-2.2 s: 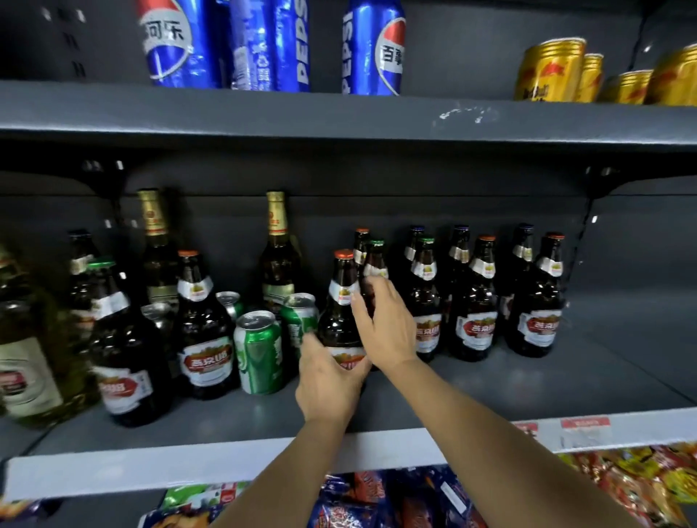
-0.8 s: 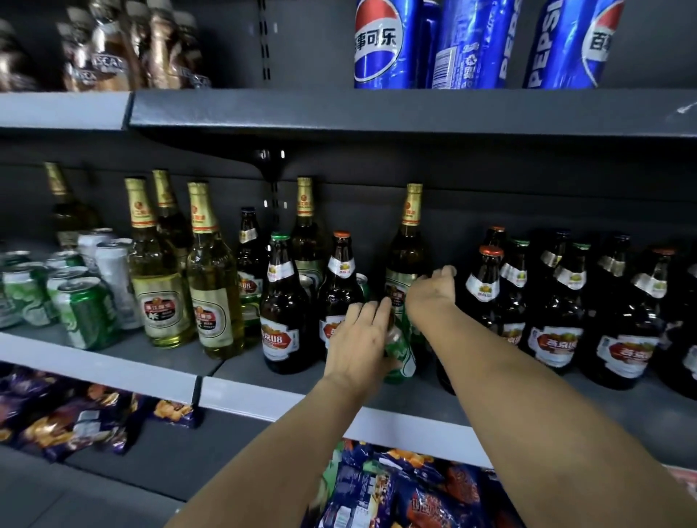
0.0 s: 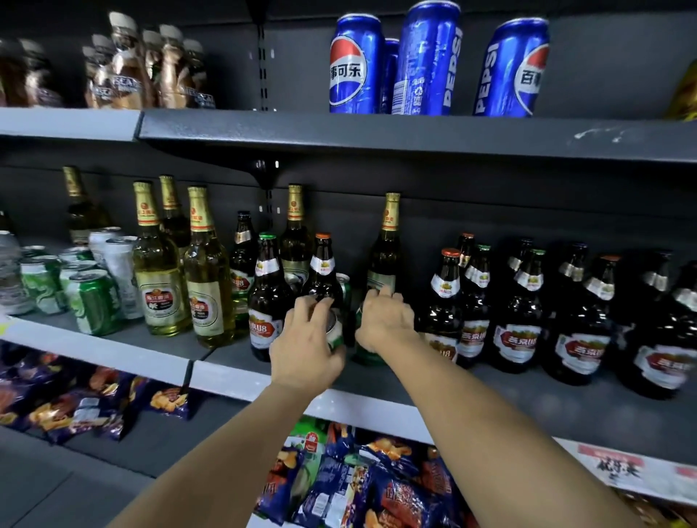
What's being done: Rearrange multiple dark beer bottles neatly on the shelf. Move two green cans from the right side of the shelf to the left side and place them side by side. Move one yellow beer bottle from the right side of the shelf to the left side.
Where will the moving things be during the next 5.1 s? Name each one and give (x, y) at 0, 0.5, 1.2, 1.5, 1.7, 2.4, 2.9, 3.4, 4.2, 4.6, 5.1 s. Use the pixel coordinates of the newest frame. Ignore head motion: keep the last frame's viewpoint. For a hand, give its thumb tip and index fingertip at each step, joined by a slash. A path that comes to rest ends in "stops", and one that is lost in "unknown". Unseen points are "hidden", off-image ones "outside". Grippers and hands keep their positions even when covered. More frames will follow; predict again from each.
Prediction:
green beer can: (332, 332) (221, 354) outside outside outside outside outside outside outside outside hidden
green beer can: (367, 335) (292, 345) outside outside outside outside outside outside outside stops
left hand: (343, 342)/(329, 297) (227, 361)/(215, 309) outside outside outside outside outside outside outside outside outside
right hand: (361, 329)/(375, 298) (263, 326)/(291, 298) outside outside outside outside outside outside outside outside outside

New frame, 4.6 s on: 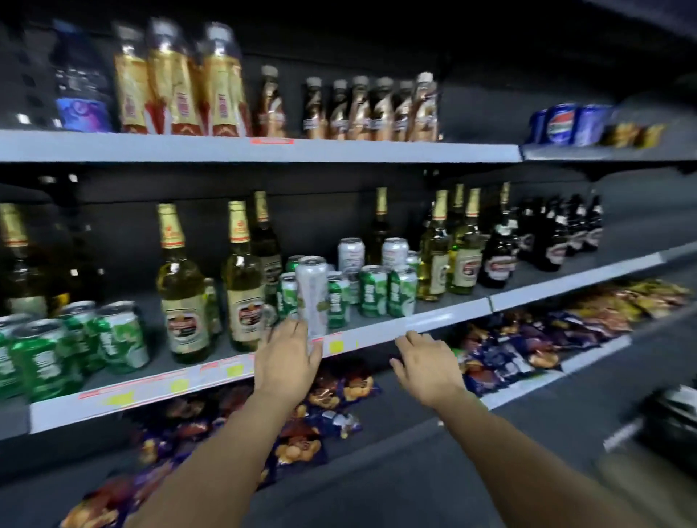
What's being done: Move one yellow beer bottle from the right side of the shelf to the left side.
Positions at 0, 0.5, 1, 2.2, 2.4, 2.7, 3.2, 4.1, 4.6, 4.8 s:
yellow beer bottle with gold foil neck: hidden (503, 216) (503, 216) (503, 216) (500, 219) (506, 220) (547, 221) (527, 288) (393, 397) (291, 420)
left hand: (325, 336)/(311, 316) (513, 317)/(497, 298) (535, 261)/(523, 242) (524, 260)/(504, 244) (524, 256)/(501, 248) (530, 261)/(513, 251) (555, 260)/(539, 259) (531, 353)/(513, 349) outside outside
right hand: (396, 353)/(402, 339) (573, 325)/(577, 319) (568, 258)/(571, 253) (499, 227)/(512, 214) (490, 224)/(506, 213) (496, 226)/(508, 218) (537, 228)/(546, 216) (522, 292)/(514, 273) (389, 422)/(376, 363) (277, 451)/(280, 380)

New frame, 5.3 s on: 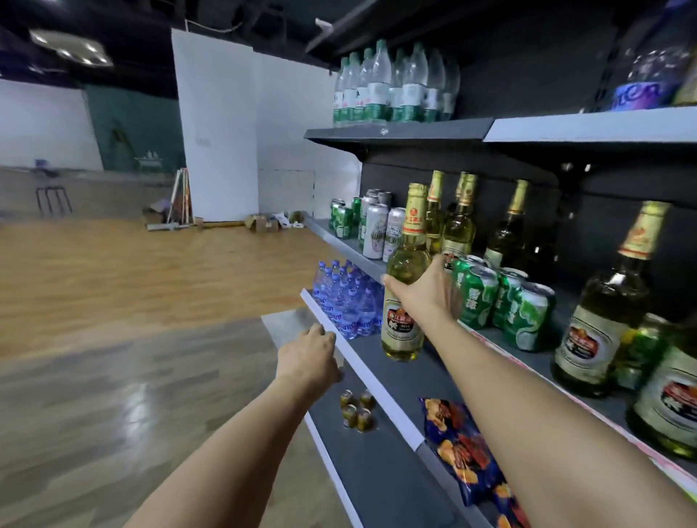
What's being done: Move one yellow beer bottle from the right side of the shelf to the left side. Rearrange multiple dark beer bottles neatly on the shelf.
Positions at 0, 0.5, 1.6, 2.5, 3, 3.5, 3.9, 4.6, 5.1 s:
yellow beer bottle with gold foil neck: (406, 278) (339, 218) (358, 202) (342, 197) hidden hidden hidden hidden hidden
left hand: (337, 361)/(330, 344) (310, 269)/(309, 256) (360, 232)/(354, 224) (344, 234)/(346, 230) (372, 329)/(392, 323) outside unknown
right hand: (385, 276)/(431, 265) (325, 213)/(358, 211) (350, 203)/(373, 196) (347, 207)/(359, 203) (370, 334)/(403, 340) outside unknown

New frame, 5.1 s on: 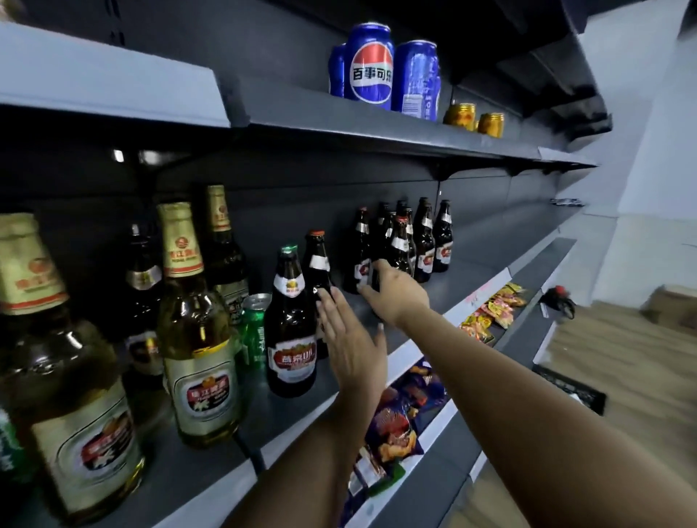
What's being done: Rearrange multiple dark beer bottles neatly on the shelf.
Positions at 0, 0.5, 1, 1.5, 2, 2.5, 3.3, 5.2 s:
dark beer bottle with red cap: (396, 253) (396, 253) (396, 253) (396, 253) (396, 253) (396, 253) (349, 274) (341, 277)
dark beer bottle with orange cap: (319, 285) (314, 283) (339, 274) (327, 272) (315, 267) (339, 255) (339, 255) (311, 256)
green beer can: hidden hidden (308, 300) (295, 290) (291, 291) (289, 303) stops
left hand: (380, 322)/(329, 287) (356, 307)/(326, 286) (347, 300)/(319, 280) (304, 298)/(281, 272) (298, 303)/(282, 276) (353, 308)/(334, 282) (356, 310)/(328, 293) (364, 309)/(335, 293)
right hand: (360, 281)/(375, 265) (301, 263)/(313, 260) (326, 250)/(335, 250) (316, 273)/(329, 252) (307, 270)/(317, 252) (369, 235)/(371, 217) (346, 275)/(358, 255) (322, 225)/(310, 223)

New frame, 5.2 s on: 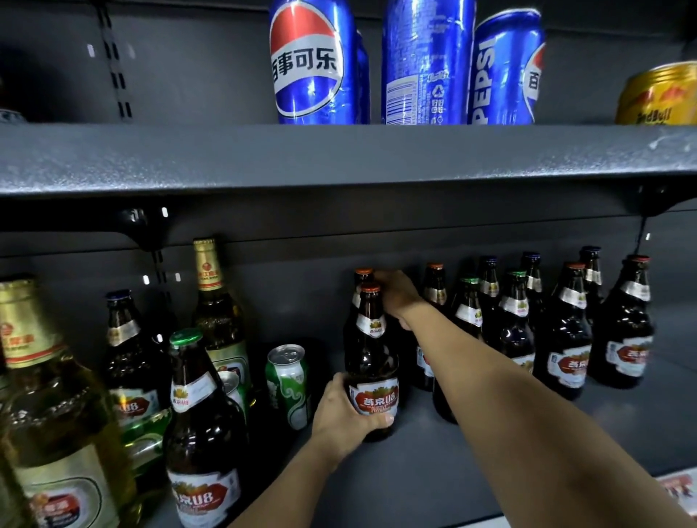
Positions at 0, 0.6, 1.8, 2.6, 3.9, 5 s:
dark beer bottle with green cap: (203, 438) (203, 438) (314, 397) (318, 390) (301, 341) (300, 345)
green beer can: (289, 385) (289, 385) hidden (282, 395) (273, 445) (382, 432)
green beer can: (231, 394) (231, 394) (231, 394) (231, 394) (222, 439) (298, 456)
left hand: (395, 426)/(364, 386) (405, 417)/(365, 381) (281, 383)/(288, 340) (289, 365)/(282, 339) (262, 365)/(260, 371) (319, 427)/(302, 384)
right hand: (374, 284)/(364, 278) (395, 259)/(403, 258) (286, 369)/(319, 337) (294, 365)/(329, 330) (288, 326)/(303, 295) (355, 403)/(389, 372)

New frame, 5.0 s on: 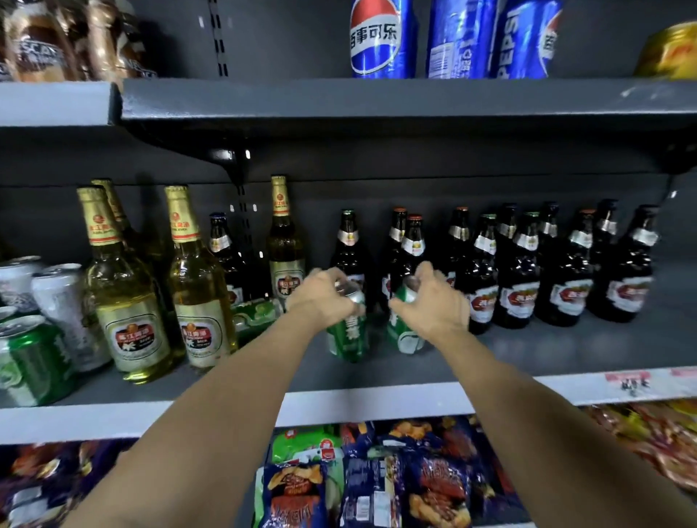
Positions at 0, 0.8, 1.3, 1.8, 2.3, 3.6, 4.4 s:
green beer can: (407, 320) (505, 321) (505, 321) (505, 321) (505, 321) (505, 321) hidden
green beer can: (347, 326) (425, 336) stops
green beer can: (256, 315) (256, 315) (272, 312) (288, 309) (305, 306) (381, 329) (389, 311)
left hand: (362, 309)/(350, 283) (393, 299)/(368, 284) (276, 293)/(274, 273) (234, 301)/(160, 266) (222, 301)/(155, 267) (372, 346)/(366, 312) (254, 298)/(248, 309)
right hand: (389, 297)/(415, 280) (408, 254)/(415, 234) (278, 309)/(273, 292) (239, 320)/(240, 294) (285, 313)/(312, 288) (353, 320)/(379, 290) (221, 240)/(243, 236)

